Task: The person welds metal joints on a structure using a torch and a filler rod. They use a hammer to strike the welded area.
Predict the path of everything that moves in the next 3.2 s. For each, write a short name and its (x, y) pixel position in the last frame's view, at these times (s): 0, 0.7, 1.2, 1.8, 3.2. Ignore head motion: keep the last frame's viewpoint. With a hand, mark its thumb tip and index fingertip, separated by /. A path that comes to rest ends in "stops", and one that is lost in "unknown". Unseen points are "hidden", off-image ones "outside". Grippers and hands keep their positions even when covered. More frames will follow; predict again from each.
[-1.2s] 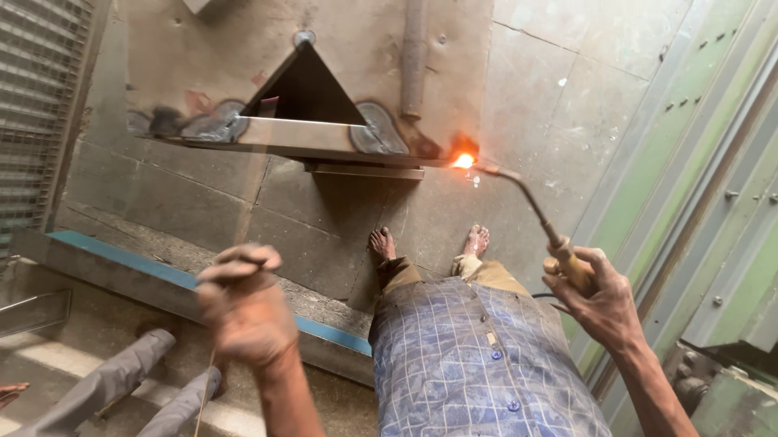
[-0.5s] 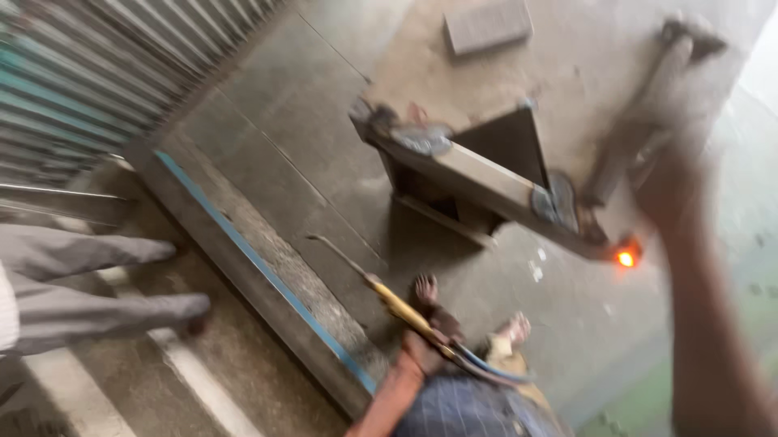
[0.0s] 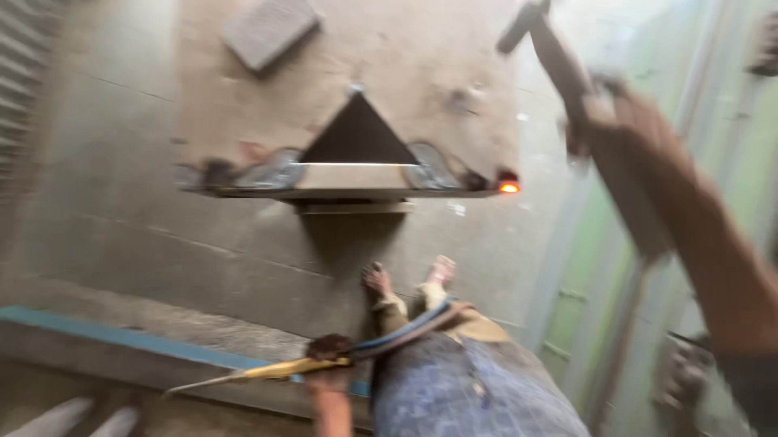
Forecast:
brass gas welding torch with hoses: (270, 370) (276, 306) (277, 339) (302, 364) (345, 355)
wooden-handled hammer: (581, 107) (567, 221) (572, 222) (594, 216) (580, 94)
thin filler rod: hidden (320, 308) (295, 376) hidden (363, 402)
left hand: (305, 339)/(313, 350) (310, 296)/(317, 302) (300, 327)/(310, 334) (332, 353)/(341, 361) (373, 341)/(387, 346)
right hand: (581, 133)/(598, 95) (578, 250)/(583, 222) (581, 251)/(589, 217) (601, 236)/(595, 207) (565, 94)/(562, 91)

